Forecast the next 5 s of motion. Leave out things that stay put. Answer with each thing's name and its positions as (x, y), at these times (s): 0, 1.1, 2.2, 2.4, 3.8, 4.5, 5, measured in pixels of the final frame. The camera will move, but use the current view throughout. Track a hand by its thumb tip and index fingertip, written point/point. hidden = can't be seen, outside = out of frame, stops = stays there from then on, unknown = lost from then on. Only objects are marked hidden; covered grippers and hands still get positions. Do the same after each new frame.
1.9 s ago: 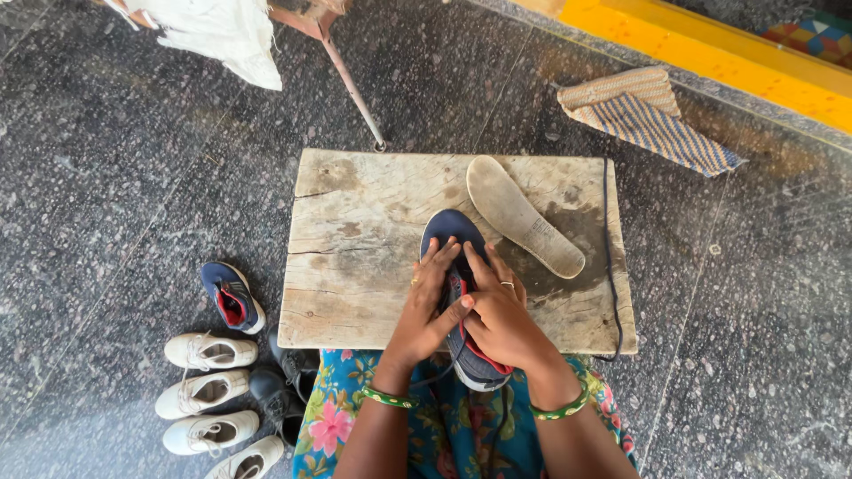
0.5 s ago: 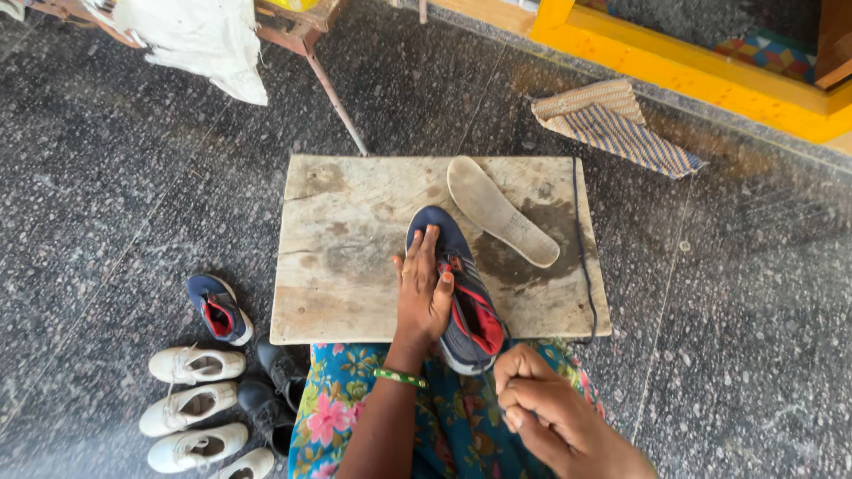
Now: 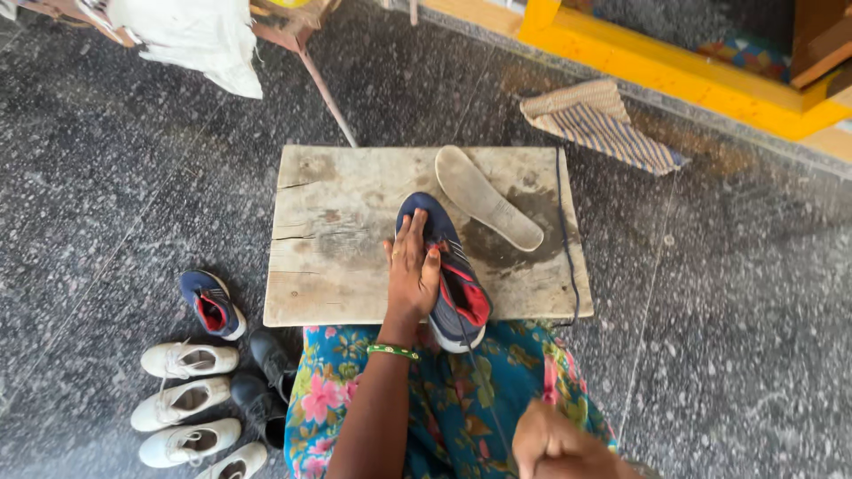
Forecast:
navy sneaker with red lining: (445, 271) (450, 266) (452, 271) (451, 267) (465, 248) (467, 262) (462, 254)
dark navy shoelace: (477, 366) (473, 287) (504, 343) (493, 316) (470, 235) (466, 234) (465, 242)
left hand: (435, 247)/(420, 212) (443, 247)/(426, 212) (456, 258)/(437, 226) (450, 276)/(435, 237) (462, 248)/(457, 245) (469, 265)/(467, 252) (459, 305)/(455, 298)
right hand: (526, 466)/(536, 470) (487, 304)/(497, 287) (546, 419)/(554, 411) (510, 326)/(519, 297) (475, 243)/(483, 234) (469, 248)/(458, 233) (466, 245)/(455, 229)

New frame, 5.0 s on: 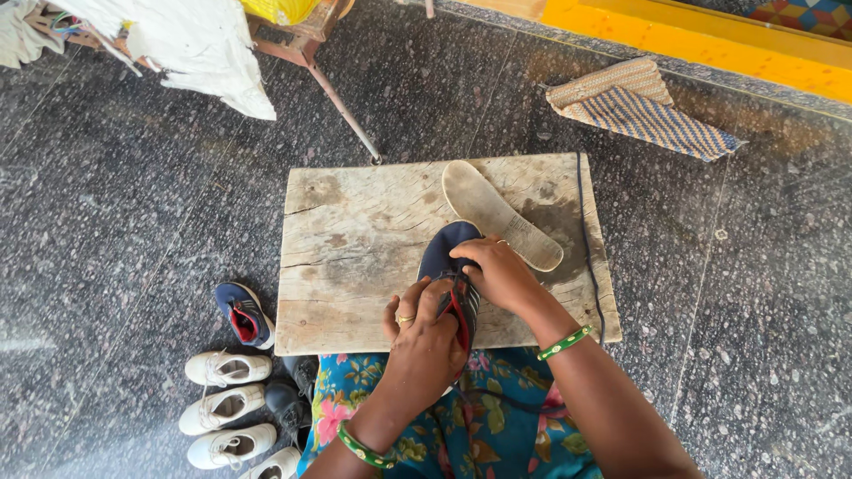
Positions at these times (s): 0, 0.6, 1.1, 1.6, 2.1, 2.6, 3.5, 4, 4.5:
navy sneaker with red lining: (453, 293) (442, 307) (433, 329) (429, 293) (429, 293) (429, 293) (436, 275) (439, 276) (433, 273)
dark navy shoelace: (455, 279) (416, 336) (413, 357) (390, 354) (439, 354) (472, 350) (435, 251) (443, 248) (427, 252)
left hand: (454, 344)/(450, 337) (391, 357)/(391, 342) (391, 387)/(401, 391) outside/(331, 477) outside outside (422, 276)/(421, 268) (418, 273)/(417, 268) (420, 275)/(420, 259)
right hand: (466, 269)/(454, 253) (474, 261)/(465, 242) (451, 314)/(463, 291) (452, 355)/(460, 351) (483, 429)/(484, 419) outside (456, 287)/(463, 267) (470, 275)/(472, 253) (448, 268)/(448, 255)

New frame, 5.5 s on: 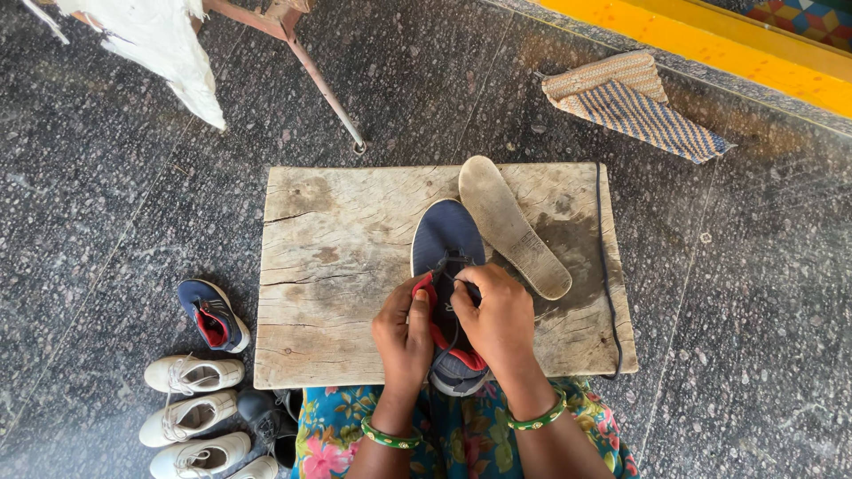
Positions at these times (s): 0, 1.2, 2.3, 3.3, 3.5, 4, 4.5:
dark navy shoelace: (450, 270) (449, 270) (444, 271) (438, 272) (430, 263) (433, 271) (407, 273)
left hand: (419, 291)/(425, 275) (426, 290)/(429, 276) (417, 274)/(432, 267) (407, 270)/(402, 275) (399, 268)/(399, 274) (428, 277)/(425, 273) (377, 262)/(385, 270)
right hand: (458, 284)/(463, 277) (457, 285)/(462, 276) (457, 281)/(458, 273) (462, 302)/(473, 291) (474, 297)/(463, 292) (430, 310)/(446, 295) (447, 294)/(459, 303)

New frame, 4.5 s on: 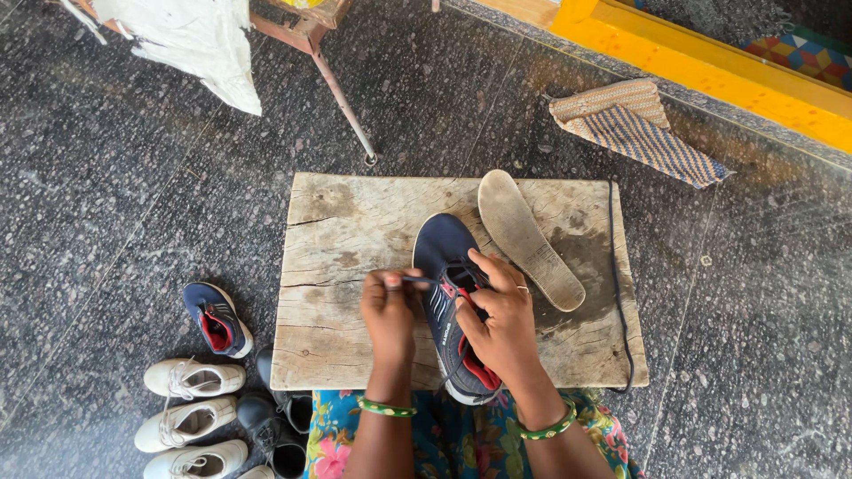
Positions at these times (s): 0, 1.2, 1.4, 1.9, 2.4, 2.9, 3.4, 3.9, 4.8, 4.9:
navy sneaker with red lining: (454, 303) (449, 310) (448, 308) (441, 308) (444, 310) (441, 310) (437, 308) (441, 305) (445, 310) (453, 312)
dark navy shoelace: (419, 281) (423, 276) (382, 281) (393, 295) (419, 290) (394, 291) (392, 292) (432, 280) (503, 323) (512, 330)
left hand: (391, 270)/(399, 278) (415, 283)/(415, 283) (342, 283)/(351, 282) (378, 289)/(390, 292) (422, 299)/(419, 293) (400, 302)/(405, 309) (392, 291)/(391, 282) (452, 327)/(452, 299) (425, 316)/(428, 302) (430, 316)/(434, 301)
right hand: (461, 301)/(472, 310) (476, 299)/(485, 278) (484, 294)/(490, 279) (459, 316)/(430, 308) (461, 317)/(443, 304) (466, 312)/(448, 302) (455, 332)/(458, 311) (451, 356)/(449, 323) (600, 390)/(598, 373) (611, 416)/(607, 394)

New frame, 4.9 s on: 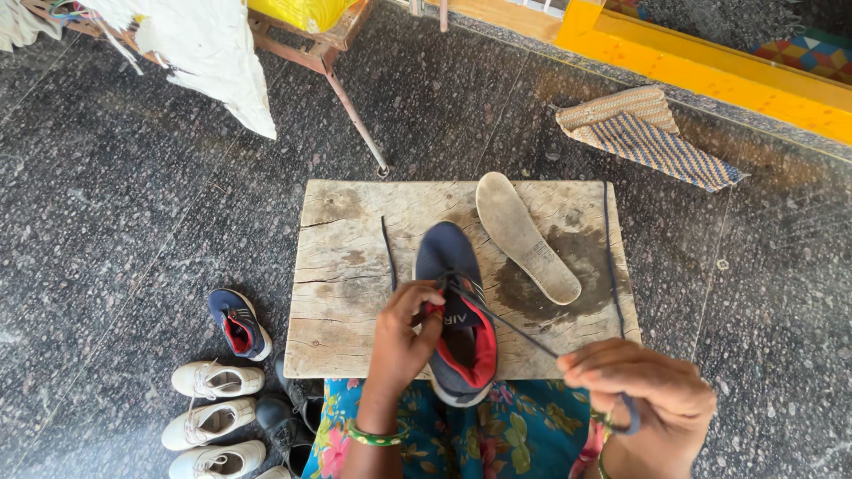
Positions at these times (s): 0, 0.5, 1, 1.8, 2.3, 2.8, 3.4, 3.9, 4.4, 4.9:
navy sneaker with red lining: (454, 310) (456, 309) (453, 320) (463, 313) (465, 310) (461, 307) (461, 310) (462, 310) (476, 313) (476, 314)
dark navy shoelace: (503, 321) (447, 332) (452, 336) (468, 328) (465, 287) (471, 285) (473, 286) (467, 286) (488, 287) (484, 288)
left hand: (433, 315)/(437, 300) (440, 307)/(444, 280) (453, 314)/(437, 287) (432, 376)/(443, 370) (460, 311)/(465, 287) (470, 300)/(467, 299) (467, 298)/(463, 300) (467, 299)/(470, 292) (449, 297)/(463, 294) (464, 332)/(478, 311)
right hand: (597, 401)/(593, 380) outside (650, 423)/(647, 413) (497, 373)/(497, 363) (477, 310)/(486, 291) (496, 298)/(494, 292) (493, 300)/(492, 293) (495, 295)/(476, 280) (523, 296)/(512, 280) (519, 300)/(504, 283)

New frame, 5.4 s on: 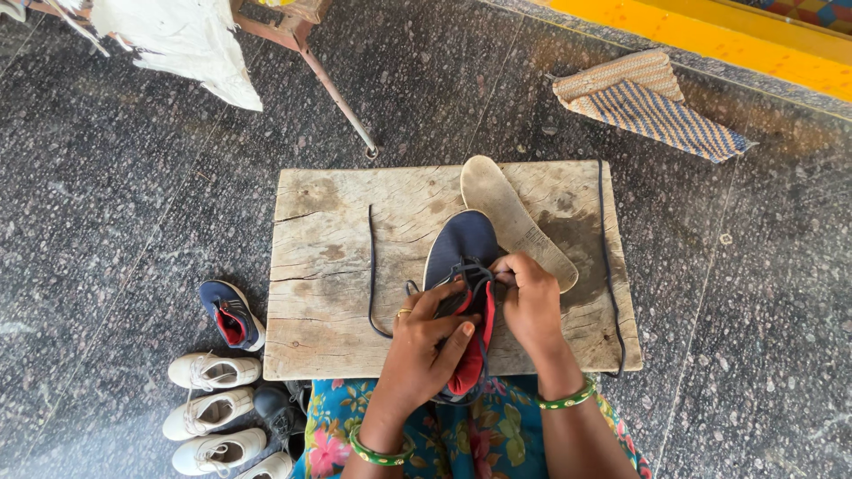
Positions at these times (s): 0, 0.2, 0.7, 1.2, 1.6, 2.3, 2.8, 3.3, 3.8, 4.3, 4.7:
navy sneaker with red lining: (461, 302) (459, 302) (455, 303) (455, 306) (455, 305) (451, 312) (438, 312) stops
dark navy shoelace: (477, 273) (476, 271) (471, 272) (472, 275) (480, 278) (507, 297) (459, 282) (478, 282) (454, 280) (461, 287) (458, 290)
left hand: (470, 326)/(476, 315) (461, 319)/(467, 304) (463, 318)/(464, 311) (473, 286)/(457, 278) (473, 291)/(480, 262) (419, 272)/(431, 259) (428, 307)/(423, 297) (425, 304)/(420, 297) (433, 311)/(429, 293) (435, 323)/(450, 281) (434, 325)/(443, 275)
right hand: (518, 283)/(502, 269) (522, 285)/(503, 270) (503, 277)/(492, 267) (500, 280)/(493, 267) (503, 281)/(498, 270) (687, 269)/(711, 261) (499, 290)/(480, 276) (500, 279)/(509, 269) (475, 289)/(467, 275) (464, 293)/(462, 280) (466, 294)/(471, 291)

